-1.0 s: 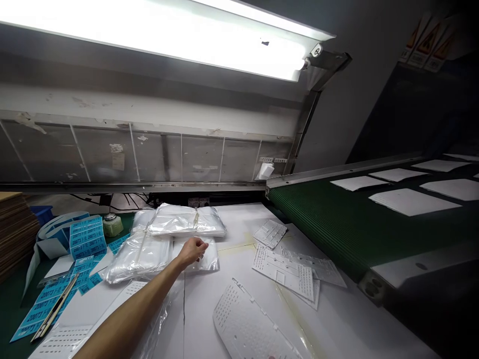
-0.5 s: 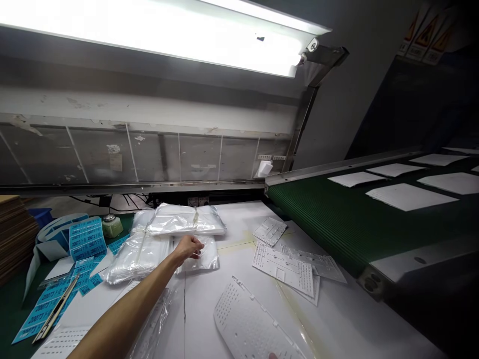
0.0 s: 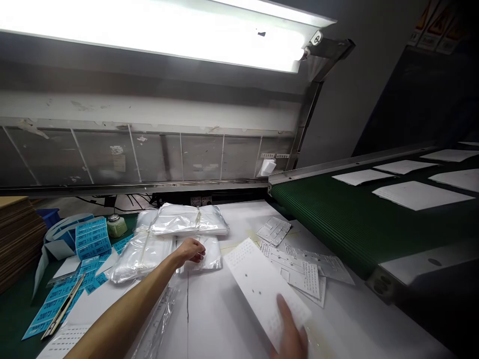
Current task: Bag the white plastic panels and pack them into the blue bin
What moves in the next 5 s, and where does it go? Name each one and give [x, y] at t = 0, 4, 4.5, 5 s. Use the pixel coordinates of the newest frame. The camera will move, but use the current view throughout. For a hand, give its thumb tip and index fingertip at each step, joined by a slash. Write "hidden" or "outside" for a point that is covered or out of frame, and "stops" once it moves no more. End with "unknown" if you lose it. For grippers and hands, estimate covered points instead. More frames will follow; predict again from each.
white perforated plastic panel: [266, 291] hidden hidden outside
clear plastic bag: [204, 254] hidden hidden [240, 329]

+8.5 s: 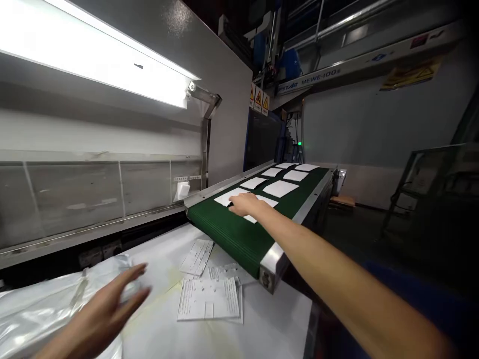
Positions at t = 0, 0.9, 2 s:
white perforated plastic panel: [231, 196] [193, 261] outside
white perforated plastic panel: [262, 204] [251, 193] outside
right hand: [226, 207]/[228, 202] [271, 206]/[268, 184] outside

